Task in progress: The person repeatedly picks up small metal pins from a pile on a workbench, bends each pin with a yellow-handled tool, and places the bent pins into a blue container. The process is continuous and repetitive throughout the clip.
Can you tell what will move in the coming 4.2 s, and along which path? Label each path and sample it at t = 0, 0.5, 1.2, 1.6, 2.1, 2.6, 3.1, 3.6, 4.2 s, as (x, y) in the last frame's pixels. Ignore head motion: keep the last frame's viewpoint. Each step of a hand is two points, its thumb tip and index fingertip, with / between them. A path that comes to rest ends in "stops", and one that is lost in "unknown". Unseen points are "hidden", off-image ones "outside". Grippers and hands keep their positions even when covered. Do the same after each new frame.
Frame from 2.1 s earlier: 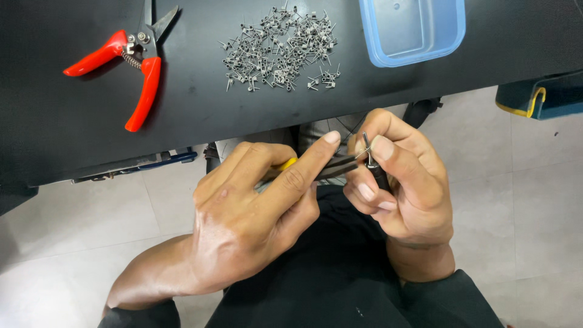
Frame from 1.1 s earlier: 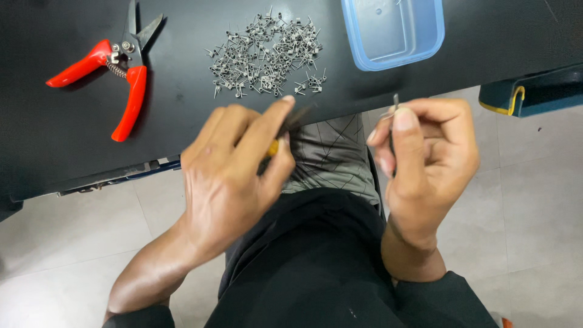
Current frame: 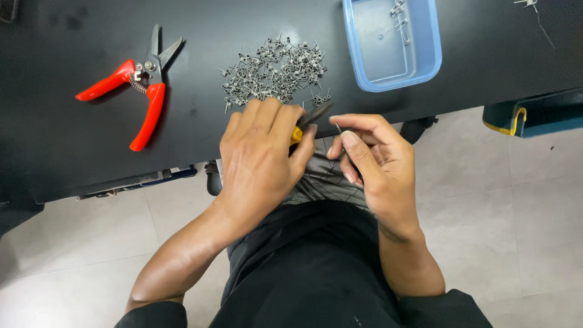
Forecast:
yellow-handled pliers: (303, 126) (302, 154) (307, 169) (314, 179) (310, 190) (307, 190) (308, 184) stops
small black-handled screwdriver: (347, 146) (344, 171) (372, 170) (375, 179) (370, 192) (365, 181) (364, 187) (365, 179) (364, 177)
small coiled metal pin: hidden hidden (343, 144) (352, 151) (357, 171) (359, 155) (357, 170) stops
left hand: (312, 125)/(298, 117) (304, 136)/(312, 129) (308, 168)/(323, 135) (312, 179)/(326, 144) (313, 186)/(331, 158) (308, 184)/(324, 157) (301, 177)/(330, 157) (302, 174)/(329, 152) (296, 171)/(327, 155)
right hand: (345, 135)/(334, 122) (341, 151)/(324, 129) (351, 146)/(353, 142) (360, 159)/(368, 151) (369, 172)/(364, 173) (374, 170)/(371, 161) (368, 170)/(364, 171) (370, 160)/(373, 163) (368, 167)/(371, 168)

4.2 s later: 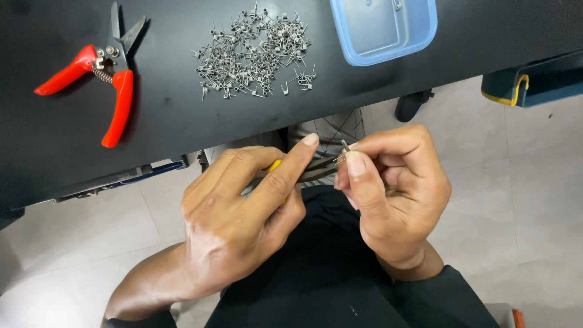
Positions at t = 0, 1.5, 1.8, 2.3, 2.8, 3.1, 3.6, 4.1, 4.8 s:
yellow-handled pliers: (293, 173) (263, 126) (268, 134) (302, 147) (311, 162) (313, 175) (304, 168) stops
small black-handled screwdriver: (352, 164) (333, 149) (337, 158) (384, 144) (382, 161) (386, 171) (364, 174) (362, 166) (365, 160)
small coiled metal pin: (285, 90) (306, 124) (310, 139) (354, 117) (352, 129) (359, 139) (350, 138) (354, 139) (358, 145)
left hand: (277, 162)/(309, 142) (297, 128)/(300, 130) (300, 136)/(305, 137) (313, 149)/(318, 109) (308, 161)/(324, 124) (313, 175)/(326, 136) (309, 166)/(318, 132) (308, 163)/(329, 131) (297, 160)/(322, 132)
right hand: (355, 153)/(359, 153) (326, 151)/(317, 127) (323, 165)/(318, 135) (360, 122)/(364, 114) (358, 137)/(367, 128) (369, 149)/(377, 139) (362, 149)/(358, 141) (369, 150)/(366, 145) (370, 138)/(373, 143)

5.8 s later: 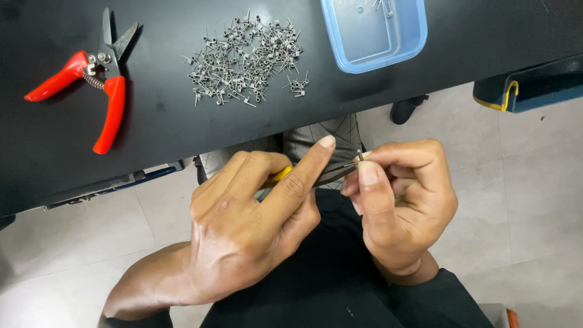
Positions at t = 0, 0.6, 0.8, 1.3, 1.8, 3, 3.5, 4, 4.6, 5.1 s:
yellow-handled pliers: (304, 179) (295, 106) (295, 130) (303, 140) (311, 159) (299, 168) (303, 177) (298, 173) (295, 155) (291, 92)
small black-handled screwdriver: (363, 171) (356, 121) (334, 148) (369, 136) (374, 159) (354, 163) (363, 171) (375, 170) (375, 145) (362, 112)
small coiled metal pin: hidden hidden (304, 108) (340, 115) (347, 128) (347, 139) (354, 155) (351, 146) (366, 136) hidden
left hand: (297, 167)/(327, 143) (281, 107)/(289, 96) (283, 122)/(291, 119) (310, 142)/(312, 99) (307, 161)/(321, 122) (299, 166)/(317, 135) (302, 171)/(323, 144) (292, 164)/(315, 134) (288, 148)/(302, 113) (274, 98)/(282, 89)
right hand: (369, 161)/(372, 161) (356, 116)/(343, 94) (330, 124)/(310, 111) (347, 118)/(346, 110) (353, 137)/(360, 127) (362, 150)/(360, 144) (365, 149)/(362, 160) (358, 146)/(368, 145) (380, 135)/(380, 141) (364, 109)/(355, 87)

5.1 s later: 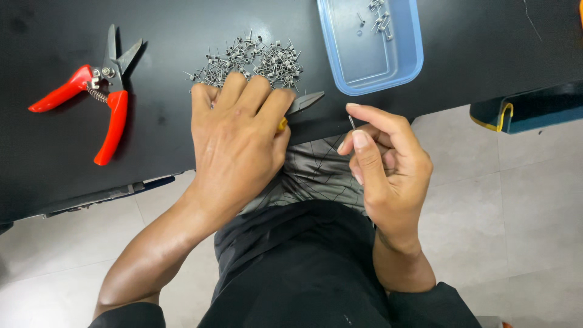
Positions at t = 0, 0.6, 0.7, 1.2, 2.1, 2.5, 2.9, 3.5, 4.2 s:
yellow-handled pliers: (288, 112) (271, 141) (269, 150) (284, 171) (289, 196) (281, 196) (295, 190) (291, 190) (278, 164)
small black-handled screwdriver: (356, 135) (346, 168) (341, 170) (354, 169) (351, 197) (347, 182) (346, 187) (350, 186) (368, 163)
small coiled metal pin: hidden hidden (304, 152) (321, 148) (336, 176) (340, 158) (339, 165) (342, 169) (359, 148)
left hand: (272, 117)/(280, 109) (290, 139)/(287, 137) (297, 147)/(293, 150) (285, 172)/(300, 137) (294, 191)/(310, 162) (287, 190)/(301, 163) (294, 183)/(316, 160) (284, 180)/(309, 158) (281, 156)/(286, 128)
right hand: (358, 132)/(350, 110) (317, 153)/(314, 146) (312, 158)/(315, 154) (327, 150)/(334, 142) (348, 176)/(343, 178) (355, 173)/(351, 164) (353, 171)/(350, 169) (352, 163)/(350, 165) (371, 144)/(374, 152)

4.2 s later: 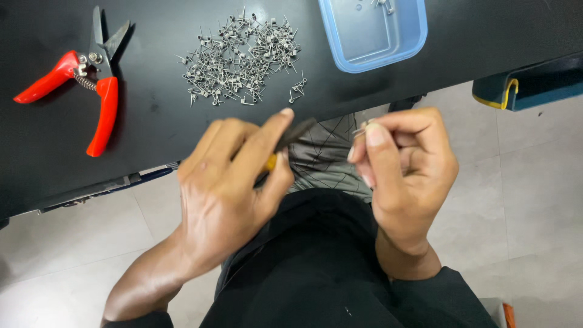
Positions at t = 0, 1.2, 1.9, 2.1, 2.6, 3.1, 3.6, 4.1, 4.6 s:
yellow-handled pliers: (277, 150) (278, 178) (305, 168) (305, 179) (299, 189) (297, 177) (305, 188) (301, 175) (283, 158)
small black-handled screwdriver: (371, 146) (348, 172) (380, 163) (378, 171) (366, 182) (360, 170) (368, 180) (380, 177) (372, 157)
small coiled metal pin: hidden (320, 159) (345, 133) (352, 143) (351, 163) (353, 146) (359, 164) (355, 150) (365, 140)
left hand: (280, 143)/(284, 112) (318, 166)/(313, 160) (302, 166)/(320, 129) (310, 177)/(324, 141) (307, 189)/(325, 154) (298, 170)/(319, 143) (309, 180)/(330, 156) (294, 166)/(320, 138) (279, 151)/(293, 118)
right hand: (374, 126)/(377, 135) (346, 171)/(324, 148) (354, 141)/(364, 132) (360, 149)/(369, 144) (363, 161)/(358, 166) (371, 157)/(365, 152) (370, 159)/(367, 169) (364, 151)/(370, 149) (380, 137)/(380, 146)

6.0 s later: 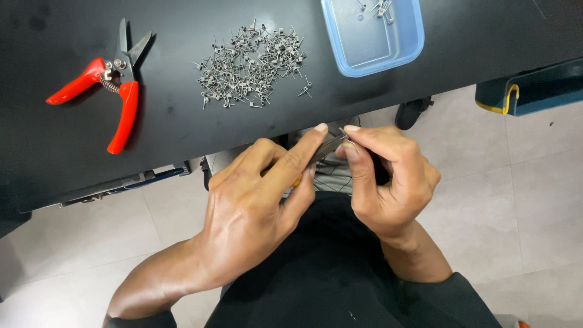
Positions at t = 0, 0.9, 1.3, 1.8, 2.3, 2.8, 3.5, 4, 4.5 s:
yellow-handled pliers: (308, 165) (303, 174) (302, 174) (305, 186) (303, 189) (310, 186) (311, 175) (311, 183) (316, 175)
small black-handled screwdriver: (373, 162) (361, 170) (358, 172) (367, 185) (365, 183) (368, 179) (364, 178) (380, 186) (375, 182)
small coiled metal pin: (344, 136) (356, 144) (352, 148) (361, 163) (359, 160) (362, 155) (360, 157) (371, 166) (369, 156)
left hand: (304, 163)/(318, 128) (307, 172)/(317, 139) (303, 169)/(322, 143) (297, 171)/(322, 150) (297, 179)/(319, 155) (309, 185)/(322, 149) (306, 169)/(329, 142) (303, 172)/(330, 157) (310, 165)/(334, 143)
right hand: (352, 142)/(355, 132) (366, 159)/(359, 145) (368, 162)/(366, 153) (373, 173)/(353, 164) (369, 172)/(360, 166) (369, 165)/(371, 154) (370, 161)/(373, 158) (381, 162)/(372, 170) (379, 154)/(375, 159)

